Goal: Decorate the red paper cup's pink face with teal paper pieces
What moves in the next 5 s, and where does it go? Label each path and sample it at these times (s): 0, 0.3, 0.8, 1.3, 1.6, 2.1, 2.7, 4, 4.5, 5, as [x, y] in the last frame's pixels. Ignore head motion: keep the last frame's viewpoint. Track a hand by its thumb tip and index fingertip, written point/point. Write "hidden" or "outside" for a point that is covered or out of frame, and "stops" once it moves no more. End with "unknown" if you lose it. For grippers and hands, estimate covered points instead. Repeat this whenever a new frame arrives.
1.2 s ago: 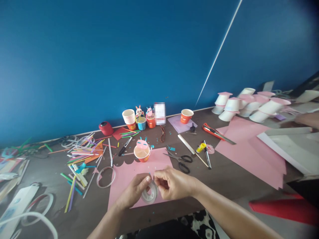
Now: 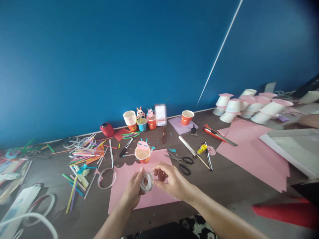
clear tape roll: [147, 183] [148, 184] [149, 182] [154, 180] [154, 172] [152, 173] [154, 173] [158, 181] [157, 181] [155, 176]
left hand: [142, 168]/[146, 178] [145, 169]/[147, 181] [145, 168]/[147, 180] [154, 178]/[155, 180] [152, 178]/[155, 181] [153, 176]/[152, 185] [151, 177]/[156, 180] [153, 185]/[153, 189] [151, 183]/[152, 187] [145, 180]/[147, 183]
right hand: [155, 182]/[152, 172] [157, 176]/[153, 174] [159, 175]/[158, 178] [161, 176]/[160, 180] [159, 185]/[152, 180] [152, 196]/[152, 184] [156, 205]/[152, 183] [159, 184]/[157, 181] [159, 179]/[156, 178] [188, 166]/[186, 162]

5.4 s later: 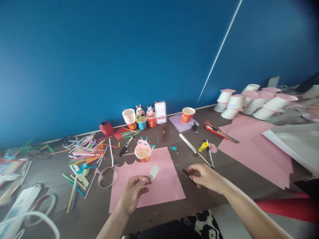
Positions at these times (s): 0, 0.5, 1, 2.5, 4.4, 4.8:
black-handled scissors: [188, 175] [175, 197] [172, 196] [177, 167] [183, 172] [183, 172]
left hand: [145, 178]/[147, 182] [144, 179]/[147, 180] [146, 181]/[148, 185] [127, 173]/[130, 175] [128, 155]/[131, 151] [132, 156]/[137, 155]
right hand: [188, 177]/[187, 176] [183, 198]/[180, 209] [178, 195]/[175, 205] [180, 168]/[182, 166] [154, 136]/[155, 137] [148, 138]/[150, 140]

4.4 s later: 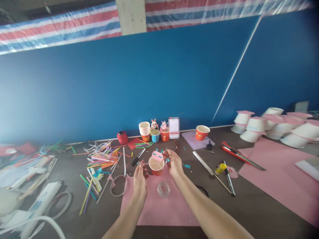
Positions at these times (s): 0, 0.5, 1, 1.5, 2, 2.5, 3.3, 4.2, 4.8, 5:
red paper cup with pink face and teal trim: [157, 164] [158, 168] [157, 171] [157, 173] stops
left hand: [142, 165]/[144, 161] [147, 166]/[151, 166] [148, 166]/[150, 166] [150, 168]/[151, 164] [151, 166]/[151, 167] stops
right hand: [168, 149]/[169, 151] [163, 150]/[164, 153] [160, 152]/[159, 156] [156, 157]/[155, 158] [154, 159]/[154, 160] [152, 162]/[152, 162] [152, 162]/[151, 162] [150, 162]/[148, 162] stops

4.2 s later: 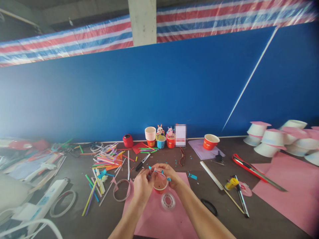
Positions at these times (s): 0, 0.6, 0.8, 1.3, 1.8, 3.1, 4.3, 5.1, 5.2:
right hand: [155, 169]/[153, 168] [155, 169]/[152, 169] [155, 169]/[152, 169] [155, 171]/[152, 169] [156, 173]/[153, 168] [160, 165]/[156, 169] [159, 168]/[157, 160] [171, 172]/[170, 172] [171, 173]/[170, 172]

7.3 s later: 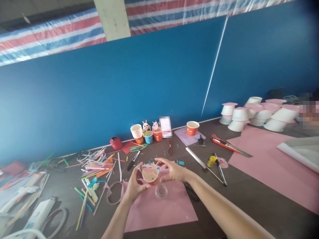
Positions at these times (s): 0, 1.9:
red paper cup with pink face and teal trim: [151, 175] [156, 159]
left hand: [150, 183]/[142, 165] [161, 164]/[156, 154]

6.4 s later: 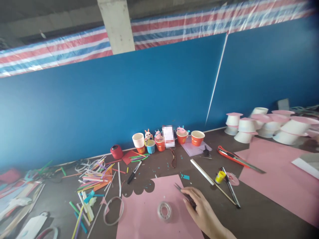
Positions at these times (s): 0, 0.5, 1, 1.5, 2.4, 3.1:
green straws: [140, 157] [140, 157] [140, 157] [140, 157] [149, 175] [156, 183]
right hand: [186, 198]/[182, 192] [185, 199]/[182, 194] [185, 198]/[182, 195] [185, 198]/[181, 196] [181, 198]/[178, 197] [157, 176]/[158, 180]

